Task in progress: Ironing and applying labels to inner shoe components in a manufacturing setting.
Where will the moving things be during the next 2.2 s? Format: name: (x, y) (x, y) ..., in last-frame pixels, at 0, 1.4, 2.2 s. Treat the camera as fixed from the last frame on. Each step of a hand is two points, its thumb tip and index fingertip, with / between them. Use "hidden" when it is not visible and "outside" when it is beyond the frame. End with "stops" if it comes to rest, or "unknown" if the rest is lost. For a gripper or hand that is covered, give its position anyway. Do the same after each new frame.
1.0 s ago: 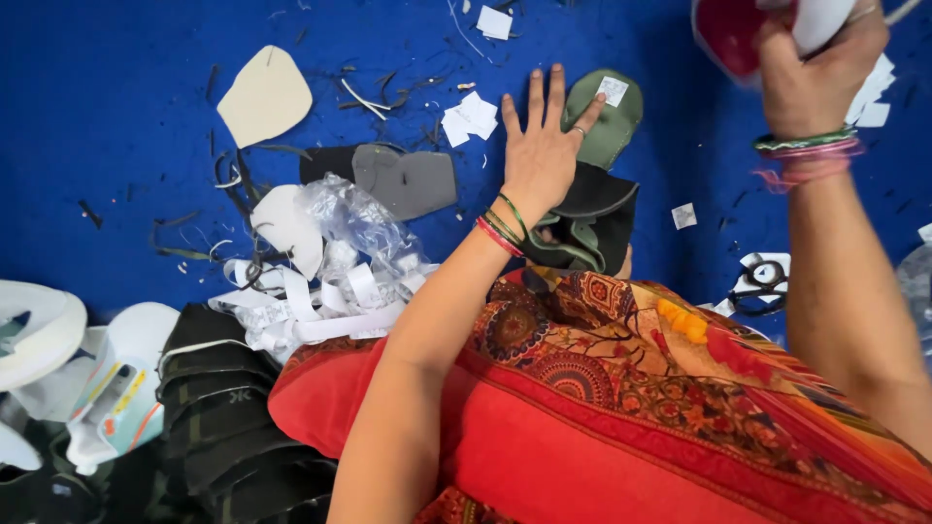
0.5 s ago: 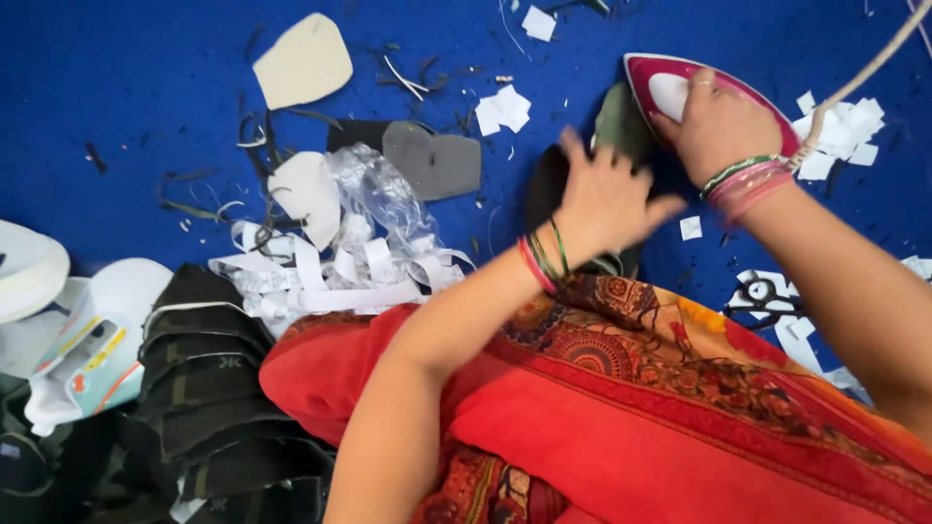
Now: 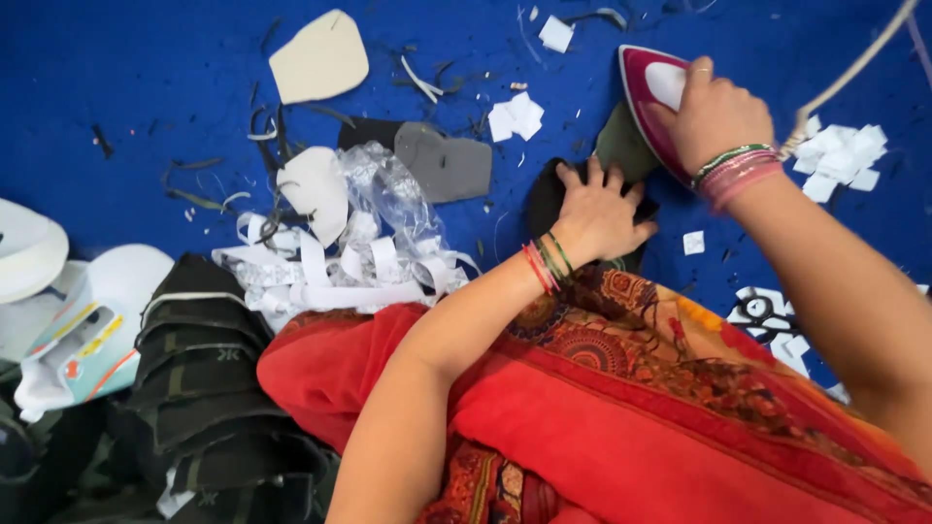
red and white clothes iron: (673, 111) (802, 20) (829, 106)
black shoe upper with green tongue: (604, 192) (202, 92) outside
left hand: (653, 229)/(636, 185) (265, 214)/(245, 178) outside
right hand: (650, 112)/(704, 80) (797, 63)/(857, 32) (780, 149)/(815, 128)

